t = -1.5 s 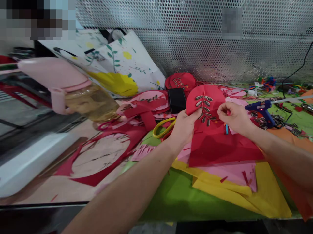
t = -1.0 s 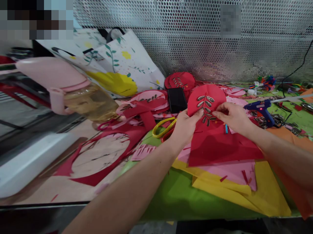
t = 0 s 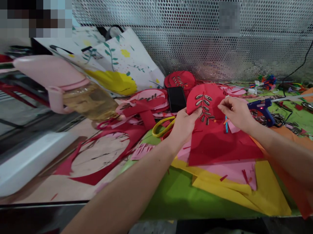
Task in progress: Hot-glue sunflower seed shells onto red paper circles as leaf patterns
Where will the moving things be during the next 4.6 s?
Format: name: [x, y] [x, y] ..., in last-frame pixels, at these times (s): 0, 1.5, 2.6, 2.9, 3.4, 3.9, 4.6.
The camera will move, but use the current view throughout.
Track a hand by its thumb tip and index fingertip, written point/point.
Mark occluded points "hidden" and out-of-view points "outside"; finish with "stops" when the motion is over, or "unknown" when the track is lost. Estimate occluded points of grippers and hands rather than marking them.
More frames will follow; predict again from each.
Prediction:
red paper circle with seed-shell leaf pattern: [205, 105] [198, 103] [202, 102] [204, 103] [201, 101] [200, 101] [203, 103]
left hand: [205, 108]/[204, 107] [198, 103]/[194, 98] [201, 105]/[200, 102] [204, 107]/[203, 103] [200, 104]/[198, 100] [200, 104]/[198, 99] [202, 105]/[200, 102]
right hand: [219, 106]/[220, 108] [225, 93]/[229, 98] [216, 113]/[218, 114] [219, 114]/[218, 116] [226, 108]/[225, 109] [216, 108]/[220, 112] [215, 112]/[222, 118]

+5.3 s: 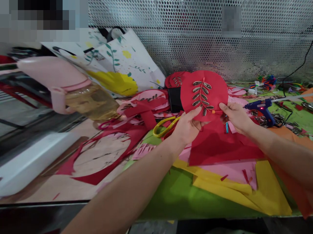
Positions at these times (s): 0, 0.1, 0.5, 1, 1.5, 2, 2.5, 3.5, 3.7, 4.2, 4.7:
red paper circle with seed-shell leaf pattern: [204, 96] [205, 93] [203, 94] [202, 91] [209, 94] [209, 95] [202, 95] [194, 90] [199, 92] [212, 103] [207, 119]
left hand: [203, 107]/[202, 105] [206, 109]/[206, 106] [216, 114]/[212, 109] [213, 114]/[210, 110] [214, 117]/[212, 113] [214, 117]/[213, 115] [210, 114]/[208, 112] [205, 109]/[202, 109] [208, 111]/[205, 109] [203, 109]/[211, 109] [203, 110]/[206, 109]
right hand: [216, 103]/[220, 111] [217, 102]/[220, 111] [214, 105]/[218, 115] [217, 111]/[216, 111] [216, 113]/[214, 115] [219, 116]/[218, 117] [218, 109]/[221, 111] [213, 116]/[215, 119] [218, 107]/[221, 109] [225, 101]/[228, 89] [218, 111]/[218, 98]

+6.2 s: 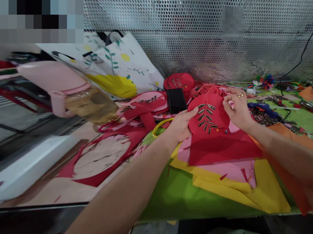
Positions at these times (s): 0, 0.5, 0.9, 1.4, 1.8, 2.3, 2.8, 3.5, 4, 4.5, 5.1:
red paper circle with seed-shell leaf pattern: [208, 116] [209, 117] [209, 118] [208, 118] [208, 118] [207, 122] [206, 121] [206, 123] [206, 122] [206, 122] [206, 120]
right hand: [224, 102]/[224, 104] [234, 89]/[235, 92] [238, 84]/[240, 91] [224, 97]/[226, 100] [224, 101]/[222, 102] [217, 112]/[213, 111] [215, 115]/[212, 109] [215, 111]/[214, 114] [217, 107]/[218, 110] [216, 112]/[219, 116] [215, 110]/[216, 114]

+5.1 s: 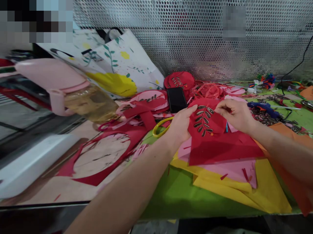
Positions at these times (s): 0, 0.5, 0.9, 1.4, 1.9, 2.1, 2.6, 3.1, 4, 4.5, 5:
red paper circle with seed-shell leaf pattern: [206, 119] [214, 131] [215, 133] [214, 129] [207, 115] [205, 112] [208, 114] [211, 118] [210, 115] [209, 115] [207, 113]
left hand: [200, 107]/[204, 107] [209, 115]/[206, 113] [213, 117]/[208, 116] [207, 113]/[204, 112] [199, 106]/[198, 104] [196, 103]/[193, 103] [199, 104]/[197, 103] [206, 108]/[207, 106] [201, 105]/[200, 104] [199, 104]/[197, 104] [197, 101]/[195, 101]
right hand: [216, 109]/[217, 113] [209, 121]/[206, 120] [210, 119]/[210, 122] [210, 119]/[209, 122] [215, 113]/[218, 120] [216, 109]/[225, 118] [220, 106]/[216, 102] [218, 105]/[216, 104] [227, 96]/[226, 101] [219, 106]/[216, 108] [212, 113]/[215, 102]

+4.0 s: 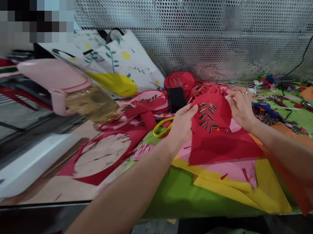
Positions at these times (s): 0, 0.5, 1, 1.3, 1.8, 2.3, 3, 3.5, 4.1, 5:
red paper circle with seed-shell leaf pattern: [210, 115] [209, 114] [207, 113] [202, 108] [206, 112] [206, 113] [209, 112] [210, 115] [208, 110] [211, 110]
left hand: [202, 105]/[201, 104] [200, 104]/[198, 104] [197, 101]/[195, 101] [189, 97]/[189, 97] [197, 100]/[196, 99] [202, 104]/[202, 102] [201, 106]/[209, 103] [203, 108]/[209, 107] [200, 105]/[204, 102] [209, 112]/[212, 109]
right hand: [227, 96]/[226, 101] [219, 106]/[217, 108] [212, 113]/[216, 103] [223, 111]/[218, 101] [210, 115]/[216, 103] [216, 109]/[217, 101] [215, 108]/[213, 100] [219, 104]/[217, 107] [231, 94]/[229, 97] [213, 110]/[218, 110]

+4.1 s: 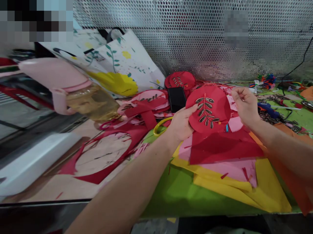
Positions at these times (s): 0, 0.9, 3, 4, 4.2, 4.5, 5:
red paper circle with seed-shell leaf pattern: [208, 110] [211, 109] [220, 118] [224, 149] stops
blue hot glue gun: [265, 107] [265, 107] [265, 107] [267, 95] [265, 100] stops
left hand: [200, 105]/[205, 102] [209, 111]/[213, 108] [212, 115]/[214, 110] [210, 134]/[213, 130] [209, 132]/[212, 130] [212, 117]/[220, 113] [226, 113]/[235, 113]
right hand: [231, 93]/[230, 96] [214, 109]/[218, 109] [262, 101]/[263, 108] [267, 105]/[269, 104] [267, 107]/[271, 102] [266, 107]/[268, 104] [265, 107]/[267, 104]

